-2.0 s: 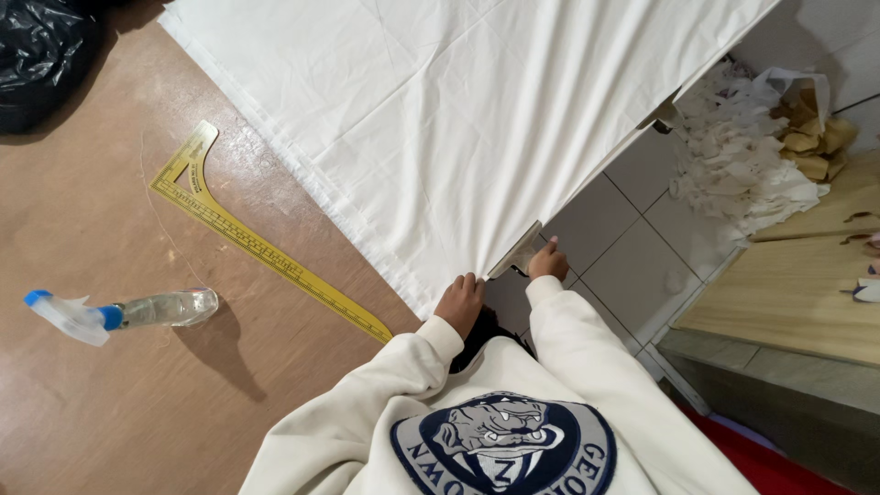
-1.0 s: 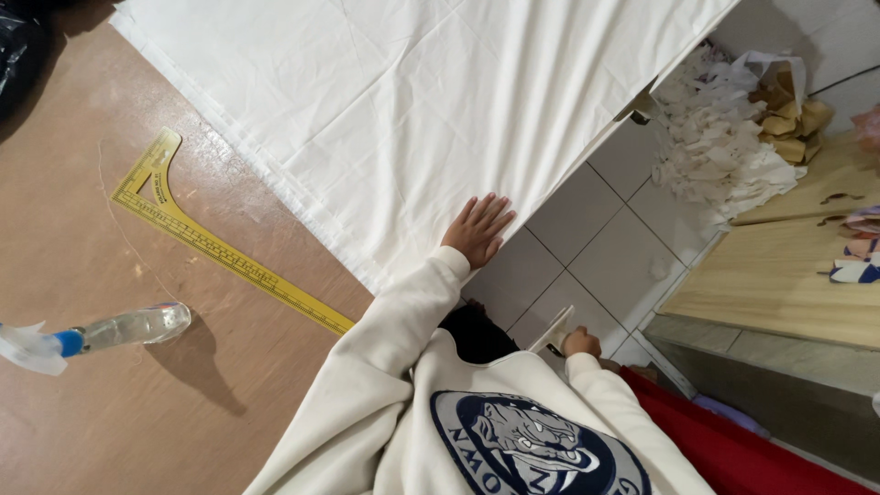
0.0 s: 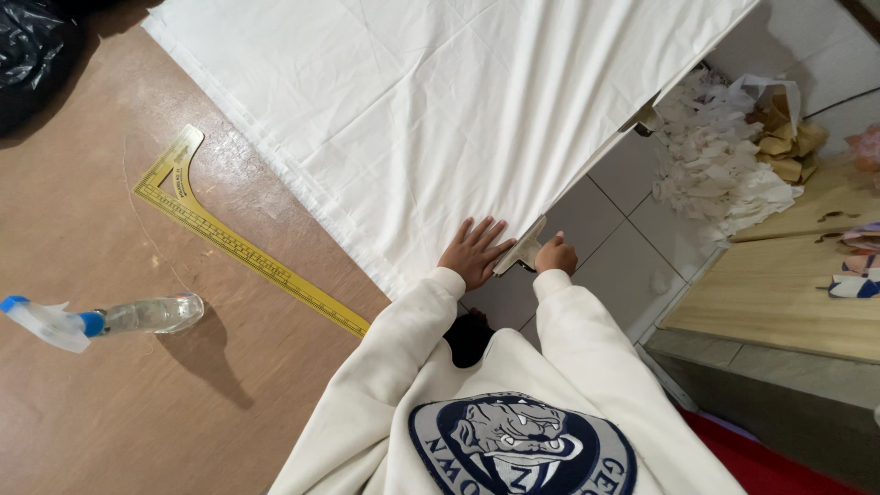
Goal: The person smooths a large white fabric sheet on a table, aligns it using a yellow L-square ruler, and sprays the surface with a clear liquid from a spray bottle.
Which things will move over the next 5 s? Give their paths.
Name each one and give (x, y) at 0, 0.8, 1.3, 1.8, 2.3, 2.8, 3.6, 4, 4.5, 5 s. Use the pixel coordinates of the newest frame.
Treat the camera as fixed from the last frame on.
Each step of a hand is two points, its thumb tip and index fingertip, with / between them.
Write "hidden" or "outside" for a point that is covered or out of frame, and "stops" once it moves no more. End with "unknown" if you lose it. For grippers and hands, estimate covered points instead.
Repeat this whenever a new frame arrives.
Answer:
large metal bulldog clip: (524, 247) (512, 269) (518, 254) (516, 252) (506, 251) (514, 252) (512, 252) (506, 252) stops
left hand: (498, 262)/(516, 240) (498, 262)/(516, 240) (499, 264)/(513, 244) (485, 277)/(497, 252) (481, 282)/(491, 254) stops
right hand: (561, 234)/(553, 251) (546, 248)/(538, 268) (552, 236)/(548, 254) (550, 242)/(543, 258) (541, 240)/(531, 256) (548, 244)/(537, 259) (547, 244)/(533, 260) (543, 243)/(529, 258) (540, 244)/(527, 258) (538, 247)/(522, 261)

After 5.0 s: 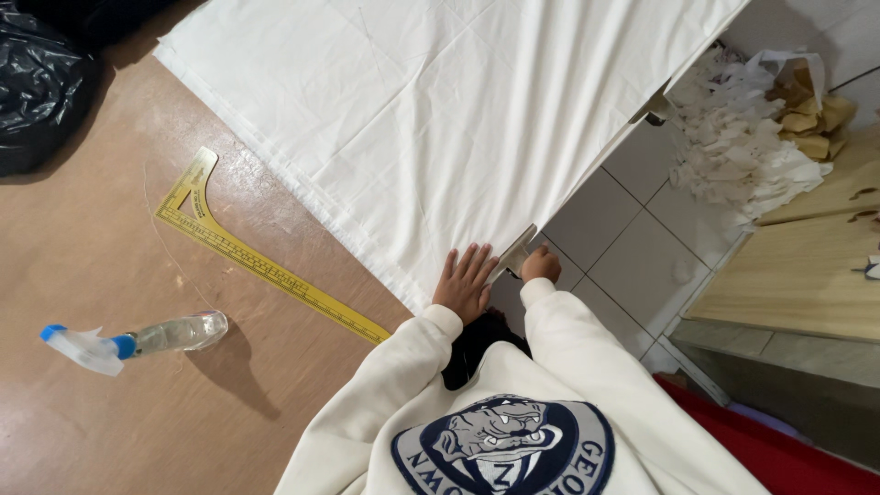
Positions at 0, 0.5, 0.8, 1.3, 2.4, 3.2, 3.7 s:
left hand: (490, 287)/(499, 258) (489, 286)/(502, 256) (489, 286)/(503, 256) (490, 286)/(503, 256) (547, 240)/(549, 204) (601, 169)/(602, 122) (624, 149)/(619, 107)
right hand: (549, 245)/(533, 259) (549, 243)/(536, 257) (549, 243)/(533, 257) (548, 244)/(534, 256) (629, 327)/(617, 338) (723, 104)/(717, 107) outside

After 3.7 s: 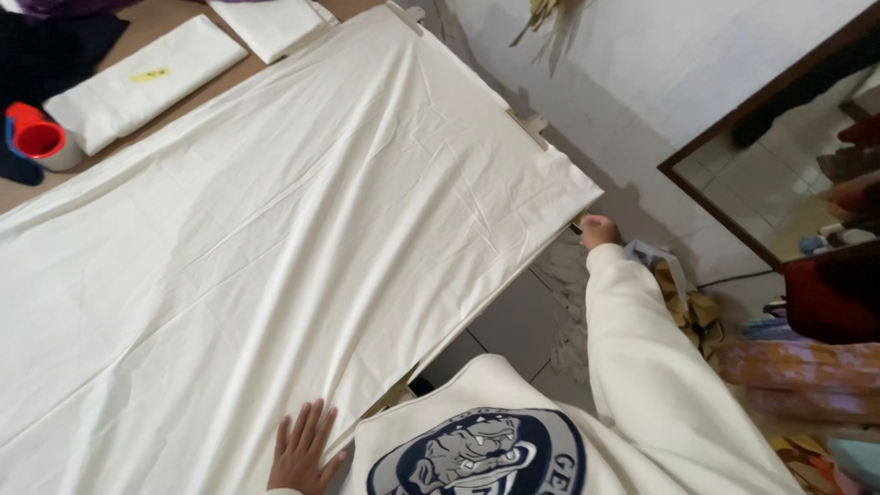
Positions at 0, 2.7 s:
white fabric sheet: (261, 261) (329, 255)
left hand: (345, 452)/(334, 408) (372, 419)/(376, 431)
right hand: (588, 221)/(584, 220) (596, 193)/(601, 201)

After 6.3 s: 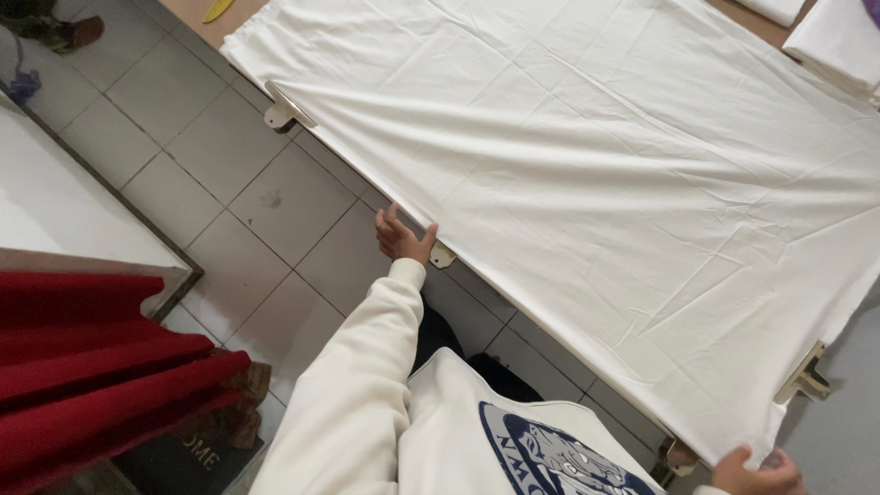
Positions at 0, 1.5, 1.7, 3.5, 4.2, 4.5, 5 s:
white fabric sheet: (591, 172) (547, 133) (551, 132) (579, 135) stops
large metal bulldog clip: (440, 254) (440, 254) (440, 254) (440, 254) (469, 265) (468, 272) (448, 278)
left hand: (434, 225)/(399, 208) (431, 228)/(417, 185) (431, 225)/(416, 181) (439, 240)/(473, 238) (467, 249)/(499, 286) (473, 255)/(498, 290) (460, 244)/(500, 285)

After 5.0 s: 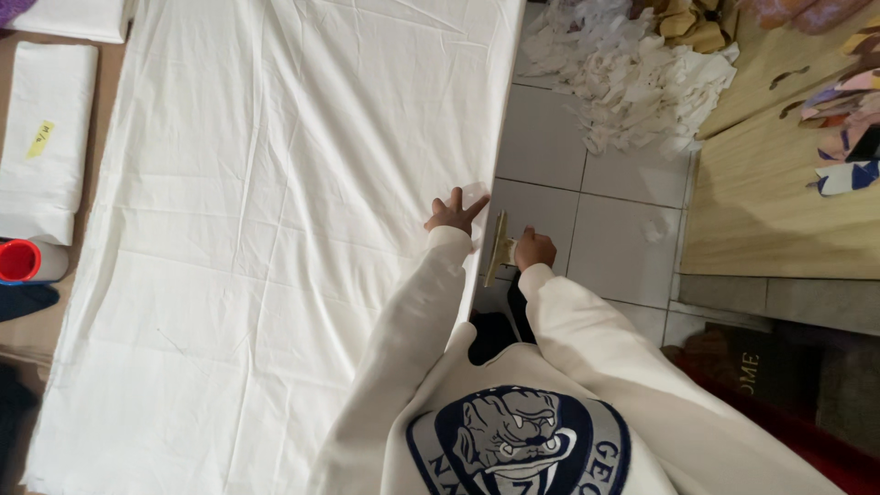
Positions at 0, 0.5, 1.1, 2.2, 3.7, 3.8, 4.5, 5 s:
white fabric sheet: (275, 220) (275, 220) (275, 220) (275, 220) (275, 220) (275, 220) (275, 220) outside
large metal bulldog clip: (500, 249) (487, 243) stops
left hand: (466, 254)/(484, 196) (467, 259)/(483, 194) (467, 257)/(486, 192) (495, 200)/(484, 195) (509, 76)/(484, 17) (526, 68)/(478, 23) outside outside
right hand: (530, 230)/(515, 252) (522, 219)/(509, 240) (518, 213)/(505, 235) (520, 147)/(511, 174) outside outside outside outside

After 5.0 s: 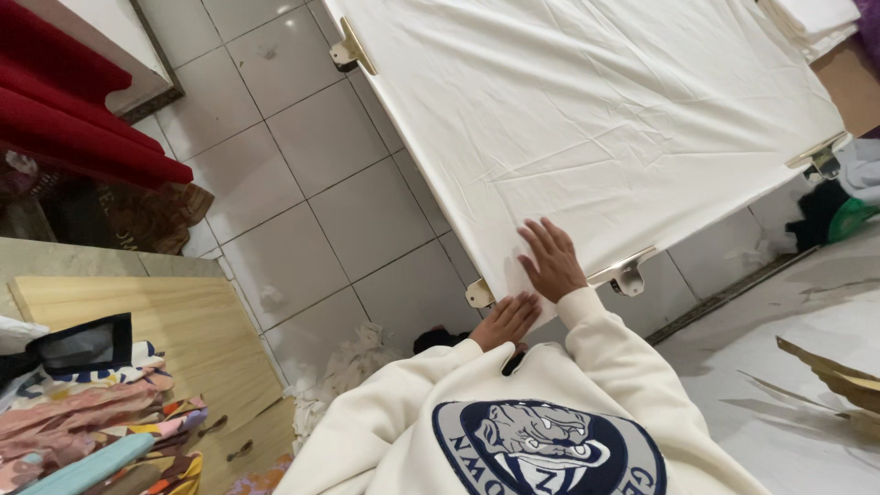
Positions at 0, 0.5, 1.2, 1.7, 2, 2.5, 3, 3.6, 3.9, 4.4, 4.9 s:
white fabric sheet: (577, 96) (551, 74) (539, 5) (539, 5) (539, 5) (539, 5) (530, 21) (579, 33) (585, 50) stops
large metal bulldog clip: (480, 293) (480, 293) (480, 293) (480, 293) (480, 293) (480, 293) (480, 293) (482, 302) (485, 294) (488, 297) (498, 295)
left hand: (537, 351)/(542, 307) (531, 342)/(531, 324) (510, 274)/(531, 260) (502, 287)/(519, 288) (498, 308)/(513, 323) (493, 331)/(514, 349) (491, 321)/(505, 337) (520, 309)/(517, 326) (507, 315)/(517, 333) (508, 320)/(515, 332) (517, 317)/(525, 338)
right hand: (518, 256)/(517, 227) (447, 232)/(446, 202) (489, 310)/(488, 277) (509, 340)/(509, 310) (509, 331)/(511, 320) (497, 354)/(518, 355) (490, 340)/(479, 312) (478, 344)/(465, 332) (481, 343)/(467, 319) (484, 348)/(470, 332) (507, 336)/(482, 326)

